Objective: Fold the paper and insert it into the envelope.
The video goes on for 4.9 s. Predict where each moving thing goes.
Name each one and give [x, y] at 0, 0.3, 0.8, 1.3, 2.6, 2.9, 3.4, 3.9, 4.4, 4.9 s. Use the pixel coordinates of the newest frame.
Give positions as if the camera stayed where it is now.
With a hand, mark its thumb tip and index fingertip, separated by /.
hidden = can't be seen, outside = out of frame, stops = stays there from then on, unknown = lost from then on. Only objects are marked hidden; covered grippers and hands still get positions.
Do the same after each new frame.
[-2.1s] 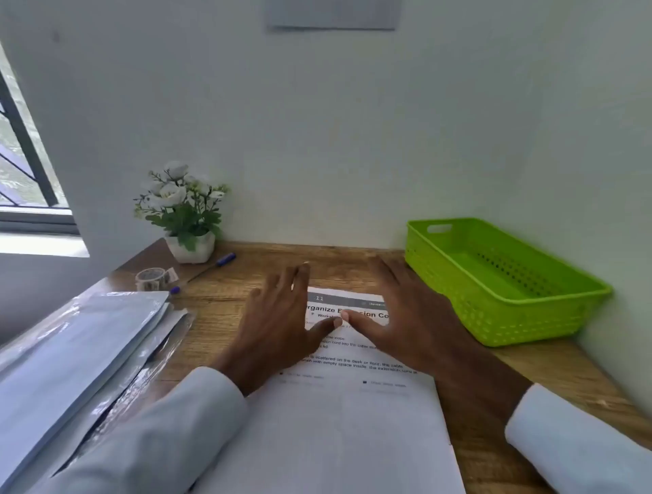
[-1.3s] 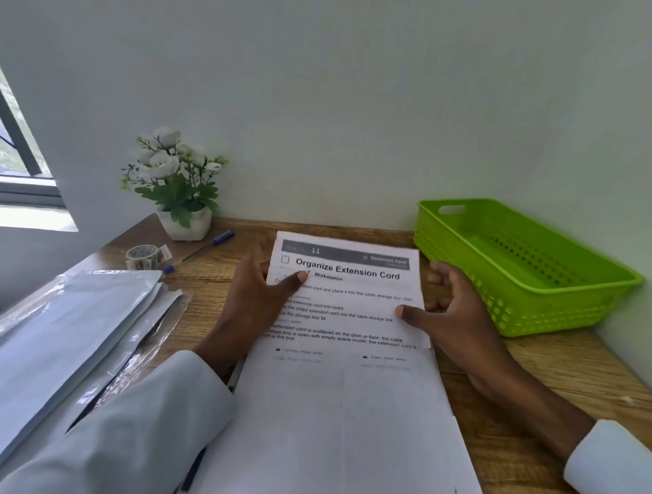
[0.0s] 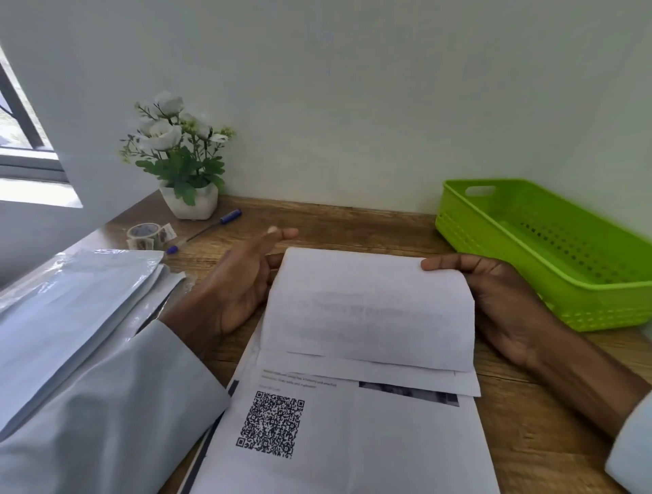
printed paper sheet titled Organize Extension Cord: [370, 316] [358, 299] [368, 290] [364, 276] [364, 297] [303, 282] stops
long white envelope: [66, 321] [66, 321] [66, 321] [66, 321] [66, 321] [66, 321] outside [8, 377] [10, 336] [292, 209]
left hand: [286, 233]/[305, 233] [312, 275]/[318, 255] [318, 290]/[327, 248] [325, 256]/[317, 249] [314, 279]/[311, 264] [318, 247]/[312, 241] [138, 267]/[95, 247] [146, 283]/[57, 238] [181, 272]/[91, 174] [319, 254]/[303, 133]
right hand: [429, 281]/[423, 270] [447, 265]/[421, 257] [421, 289]/[417, 248] [413, 270]/[415, 264] [417, 311]/[436, 276] [325, 277]/[331, 251] [132, 268]/[134, 252] [135, 256]/[136, 235] [131, 219]/[118, 203] [331, 182]/[339, 174]

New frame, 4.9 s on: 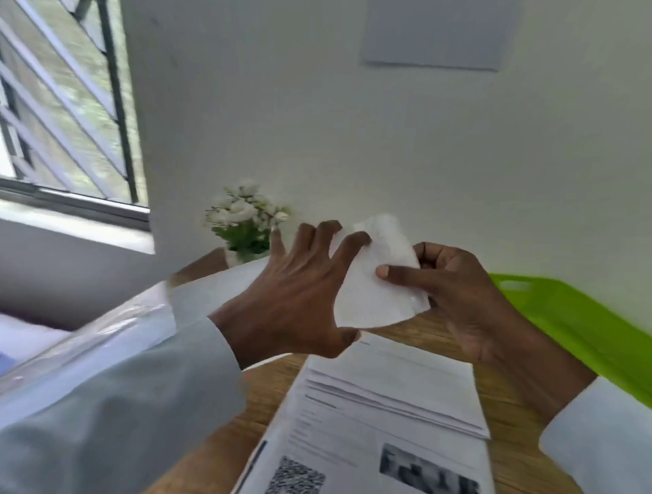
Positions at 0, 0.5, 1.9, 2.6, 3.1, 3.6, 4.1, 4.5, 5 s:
printed paper sheet titled Organize Extension Cord: [399, 382] [399, 382] [378, 378] [444, 356] [455, 343] [467, 388] [470, 366] [469, 375] hidden
long white envelope: [341, 285] [318, 332] [336, 309] [309, 289] [309, 293] [347, 317] [352, 326] [353, 331] [353, 332]
left hand: [365, 334]/[363, 232] [405, 403]/[417, 318] [354, 354]/[358, 268] [306, 326]/[327, 253] [305, 326]/[328, 254] [336, 363]/[375, 283] [362, 373]/[379, 284] [372, 378]/[386, 287] [377, 377]/[389, 287]
right hand: [383, 275]/[389, 266] [411, 349]/[409, 336] [386, 403]/[389, 338] [444, 338]/[434, 330] [458, 324]/[447, 316] [437, 343]/[420, 313] [444, 333]/[445, 326] [441, 341]/[423, 323] [427, 345]/[421, 339]

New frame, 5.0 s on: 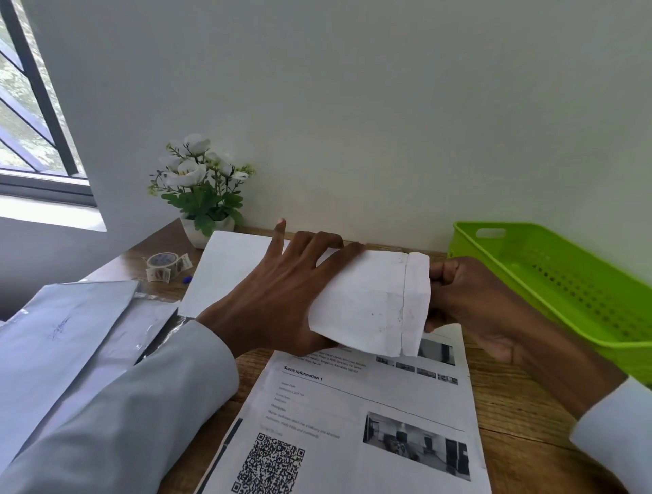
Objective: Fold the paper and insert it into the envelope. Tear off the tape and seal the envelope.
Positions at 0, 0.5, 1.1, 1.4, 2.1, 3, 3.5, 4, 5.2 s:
long white envelope: [318, 295] [320, 292] [324, 289] [336, 263] [308, 363] [354, 389] [357, 394] [404, 401] [395, 402]
left hand: [347, 339]/[356, 244] [354, 340]/[361, 242] [370, 333]/[360, 231] [393, 303]/[345, 198] [342, 252]/[341, 204] [351, 273]/[345, 268] [364, 274]/[355, 266] [361, 237]/[369, 264] [354, 288]/[359, 283]
right hand: [398, 301]/[392, 295] [404, 304]/[386, 301] [395, 284]/[377, 288] [405, 253]/[395, 246] [410, 249]/[416, 208] [382, 275]/[378, 275] [377, 285]/[378, 285] [365, 248]/[351, 279] [385, 291]/[385, 289]

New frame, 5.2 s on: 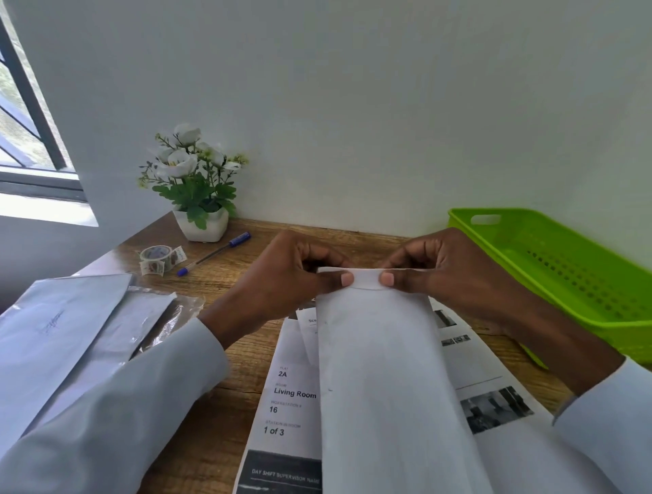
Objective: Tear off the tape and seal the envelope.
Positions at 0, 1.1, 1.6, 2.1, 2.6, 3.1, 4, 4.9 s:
long white envelope: [392, 387] [346, 233] [349, 324] [346, 332] [346, 327] [374, 343] stops
small piece of tape with red flower print: hidden hidden hidden hidden hidden [176, 253] [175, 254] [251, 232]
left hand: [350, 276]/[355, 271] [278, 221]/[278, 210] [275, 299]/[278, 298] [273, 309]/[284, 292] [275, 308]/[281, 283] [144, 242]/[157, 231] [165, 264]/[168, 245] [257, 212]/[256, 234]
right hand: [380, 278]/[381, 275] [404, 259]/[389, 266] [350, 381]/[329, 341] [361, 370]/[344, 340] [347, 382]/[331, 341] [213, 247]/[211, 244] [180, 253]/[185, 246] [278, 214]/[257, 205]

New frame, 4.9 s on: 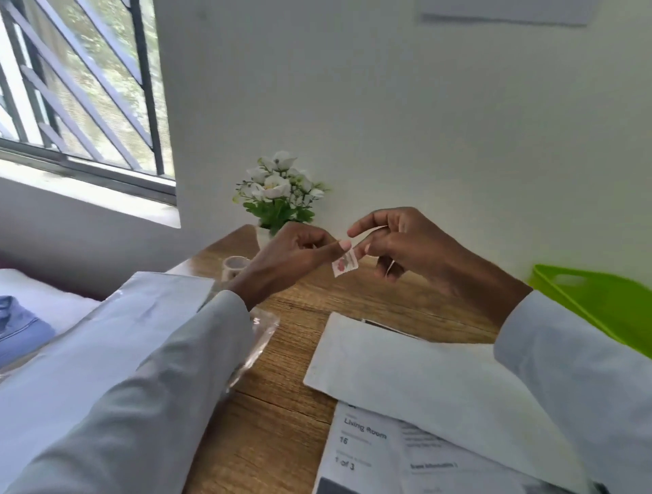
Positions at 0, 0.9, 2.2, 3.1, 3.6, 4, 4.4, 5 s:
long white envelope: [443, 387] [443, 387] [445, 402] [423, 410] [426, 408] [422, 408] stops
small piece of tape with red flower print: [344, 263] [447, 375] [541, 368] [523, 369] [515, 370] [515, 370] [512, 371] [508, 374]
left hand: [353, 244]/[345, 264] [432, 364]/[430, 365] [512, 398]/[494, 368] [497, 355]/[495, 364] [494, 353]/[497, 369] [497, 357]/[499, 371] stops
right hand: [369, 248]/[350, 237] [488, 356]/[486, 341] [545, 372]/[562, 372] [529, 372]/[544, 368] [518, 371]/[539, 368] [517, 372]/[537, 367] [516, 371]/[535, 366] [510, 371]/[529, 367]

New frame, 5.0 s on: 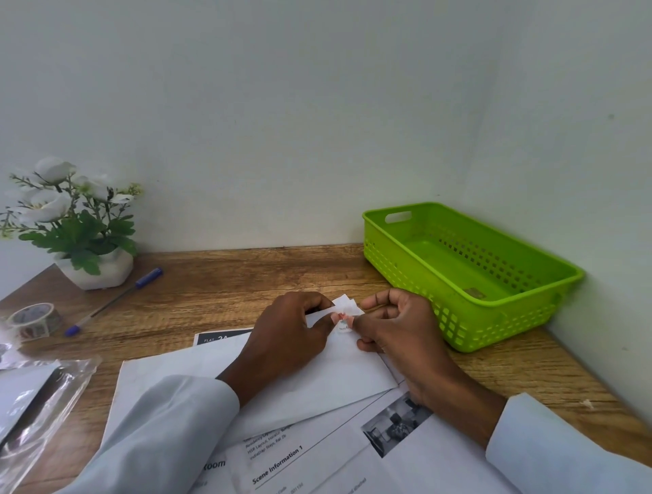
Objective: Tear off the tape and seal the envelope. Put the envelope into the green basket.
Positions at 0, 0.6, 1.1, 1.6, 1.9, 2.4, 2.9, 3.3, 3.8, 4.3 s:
long white envelope: [280, 387] [279, 388] [282, 386] [280, 386] [281, 386] [275, 380] [293, 276] [457, 143] [448, 233] [451, 254]
small piece of tape with red flower print: [343, 321] [342, 320] [345, 314] [346, 317] [345, 316] [341, 311] [319, 114] [392, 21] [392, 167] [398, 204]
left hand: [337, 312]/[338, 320] [337, 312]/[337, 319] [350, 329]/[335, 327] [350, 311]/[333, 331] [339, 306]/[332, 332] [327, 303]/[335, 312] [303, 137]/[316, 141] [400, 146]/[396, 143] [418, 227]/[404, 206] [422, 256]/[424, 252]
right hand: [346, 317]/[360, 307] [339, 314]/[356, 304] [343, 306]/[345, 314] [341, 335]/[344, 320] [346, 327]/[343, 318] [348, 323]/[347, 314] [338, 268]/[332, 255] [478, 106]/[481, 102] [462, 209]/[469, 209] [475, 234]/[476, 222]

